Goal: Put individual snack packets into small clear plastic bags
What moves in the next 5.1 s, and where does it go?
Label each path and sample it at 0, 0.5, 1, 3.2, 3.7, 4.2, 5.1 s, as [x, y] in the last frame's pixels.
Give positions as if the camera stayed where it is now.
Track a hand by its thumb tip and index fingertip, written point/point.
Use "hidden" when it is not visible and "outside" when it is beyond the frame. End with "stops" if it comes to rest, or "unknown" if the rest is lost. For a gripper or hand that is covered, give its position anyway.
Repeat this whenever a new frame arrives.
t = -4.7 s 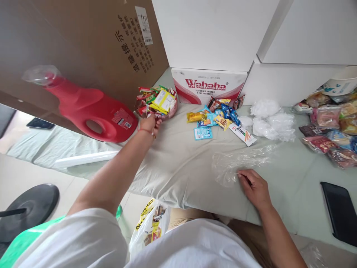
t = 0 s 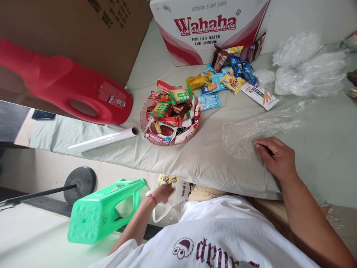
pink translucent plastic bowl: [170, 119] [176, 120] [177, 120] outside hidden hidden outside
small clear plastic bag: [252, 130] [252, 130] [252, 130] [240, 137] [242, 147] stops
bunch of brown and white snack packets: hidden hidden hidden hidden [209, 106] [209, 106] [199, 127]
left hand: [178, 199]/[175, 195] [170, 116]/[163, 98] [179, 101]/[179, 88] [166, 61]/[171, 67] [232, 118]/[240, 119] [228, 165]/[228, 167] [202, 124]/[200, 126]
right hand: [259, 146]/[253, 143] [259, 147]/[254, 144] [258, 147]/[253, 144] [248, 136]/[245, 121] unknown

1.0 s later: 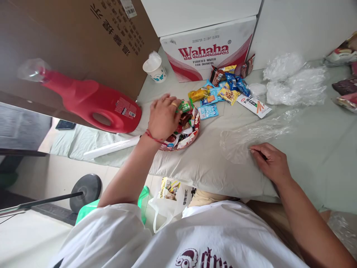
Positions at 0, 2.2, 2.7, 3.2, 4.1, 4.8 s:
pink translucent plastic bowl: [180, 128] [184, 35] hidden hidden [342, 82] [342, 82]
small clear plastic bag: [248, 138] [229, 140] [230, 148] stops
bunch of brown and white snack packets: hidden hidden [206, 115] [206, 115] [198, 134] [204, 115]
left hand: [181, 112]/[181, 101] [171, 80]/[175, 85] [225, 125]/[233, 126] [225, 169]/[227, 171] [201, 131]/[199, 133] [207, 122]/[205, 114]
right hand: [254, 151]/[249, 149] [240, 141]/[238, 127] unknown

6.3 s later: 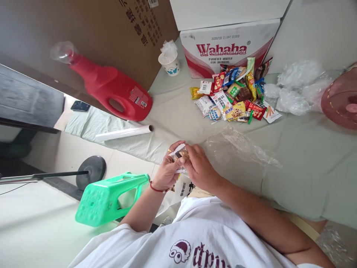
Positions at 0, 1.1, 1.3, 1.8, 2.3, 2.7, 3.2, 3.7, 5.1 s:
small clear plastic bag: [240, 147] outside [348, 119] [270, 154] [254, 136] [233, 131] [249, 113] [244, 118] [254, 122]
bunch of brown and white snack packets: [180, 156] [169, 179] [169, 179] hidden hidden hidden hidden hidden hidden
green-edged cracker packet: hidden hidden hidden [249, 116] [249, 123] [223, 115] [217, 113] [210, 115] [215, 119]
green-edged cracker packet: [234, 90] [234, 90] [234, 90] [234, 90] [234, 90] [234, 90] [250, 97] [211, 114] [216, 118]
yellow cookie packet: [237, 112] [237, 112] [237, 112] [236, 117] [237, 131] stops
dark red snack packet: [256, 110] [256, 110] [256, 110] [256, 110] [256, 110] [256, 110] hidden hidden [249, 115]
slim red snack packet: hidden hidden hidden hidden hidden hidden [228, 93] [227, 95] [251, 98]
left hand: [183, 157]/[182, 142] [157, 172]/[157, 172] [153, 154]/[153, 152] [220, 125]/[225, 115] [227, 142]/[237, 130] [234, 112]/[226, 109] [218, 116]/[218, 102] [215, 109]/[214, 105] [219, 113]/[216, 112]
right hand: [183, 157]/[180, 146] [335, 122]/[356, 113] [336, 135]/[338, 117] [270, 159]/[260, 154] [252, 128]/[251, 119] [231, 115]/[228, 113] [249, 94]/[252, 93] [234, 98]/[231, 97] [247, 105]/[254, 106]

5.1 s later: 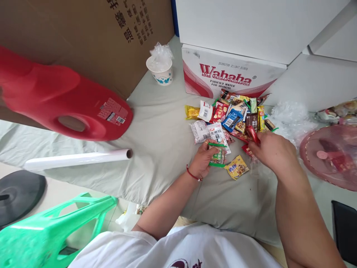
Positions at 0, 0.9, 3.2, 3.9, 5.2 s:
small clear plastic bag: [258, 165] hidden [272, 179] [262, 162] [253, 231]
green-edged cracker packet: [217, 155] [199, 168] hidden hidden hidden
green-edged cracker packet: [217, 153] [200, 166] hidden hidden hidden
dark red snack packet: [249, 151] hidden [254, 159] stops
slim red snack packet: [253, 135] [224, 136] hidden hidden hidden
long yellow snack packet: [261, 119] [261, 119] [261, 119] [259, 130] [129, 240]
dark brown snack packet: [252, 121] [252, 121] [252, 121] [237, 142] [233, 149]
dark blue snack packet: [233, 119] [233, 119] [233, 119] [227, 133] [230, 136]
left hand: [222, 150]/[216, 144] [205, 162]/[199, 156] [161, 243]/[160, 247] [234, 158]/[239, 154] [144, 241]/[140, 238]
right hand: [248, 141]/[253, 141] [228, 142]/[231, 139] [270, 157]/[267, 157] [254, 141]/[255, 138] [237, 202]/[228, 197]

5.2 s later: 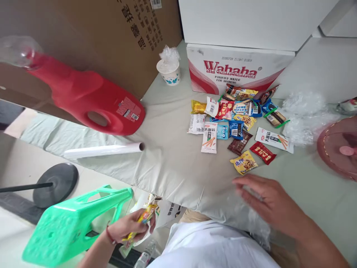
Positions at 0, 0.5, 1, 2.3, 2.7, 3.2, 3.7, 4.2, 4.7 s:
small clear plastic bag: [257, 220] [278, 183] hidden hidden [208, 202] [260, 208] [282, 179] [301, 154] [224, 201]
green-edged dark biscuit packet: hidden hidden [249, 110] [249, 123] [163, 208] hidden hidden hidden hidden
green-edged dark biscuit packet: [276, 118] [276, 118] [276, 118] [276, 118] [276, 118] [276, 118] [276, 114] [303, 123] [199, 164]
green-edged dark biscuit packet: hidden [229, 97] [229, 97] [229, 97] [229, 97] [229, 97] [229, 97] [230, 95] [200, 165]
right hand: [240, 190]/[231, 186] [265, 152]/[260, 149] [248, 124]/[245, 117] [248, 131]/[248, 116] [174, 226]/[163, 204] [259, 192]/[250, 186] [269, 117]/[278, 116] [301, 130]/[303, 124] [209, 170]/[207, 166]

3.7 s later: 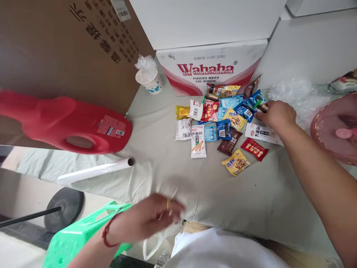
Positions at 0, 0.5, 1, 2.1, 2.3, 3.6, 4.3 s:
small clear plastic bag: [273, 178] [291, 147] [210, 213] [274, 184] [276, 187] [283, 209] [254, 162]
yellow cookie packet: [236, 162] [236, 162] [236, 162] [236, 162] [236, 162] [239, 162] [233, 143]
dark red snack packet: [254, 149] [254, 149] [254, 149] [254, 149] [254, 149] [254, 149] [250, 136]
green-edged dark biscuit packet: [262, 107] [287, 115] [184, 175] hidden hidden hidden hidden
green-edged dark biscuit packet: [211, 98] [212, 95] [182, 177] hidden hidden hidden hidden
white snack packet with orange sticks: [198, 141] [198, 141] [198, 141] [198, 141] [198, 141] [197, 136] [191, 134]
white snack packet with orange sticks: [262, 134] [262, 134] [262, 134] [262, 134] [262, 134] [262, 134] [256, 122]
dark brown snack packet: [230, 142] [230, 142] [230, 142] [230, 142] [224, 145] [246, 142] hidden
dark blue snack packet: [224, 130] [224, 130] [224, 130] [224, 130] [221, 133] [242, 136] [228, 123]
red and white snack packet: [210, 112] [210, 112] [210, 112] [210, 112] [210, 112] [210, 112] [205, 124]
right hand: [256, 111]/[266, 108] [287, 121]/[289, 114] [192, 181]/[192, 176] [251, 151]/[249, 143] [220, 145]/[219, 129] [250, 173]/[246, 164] [249, 141]/[255, 127]

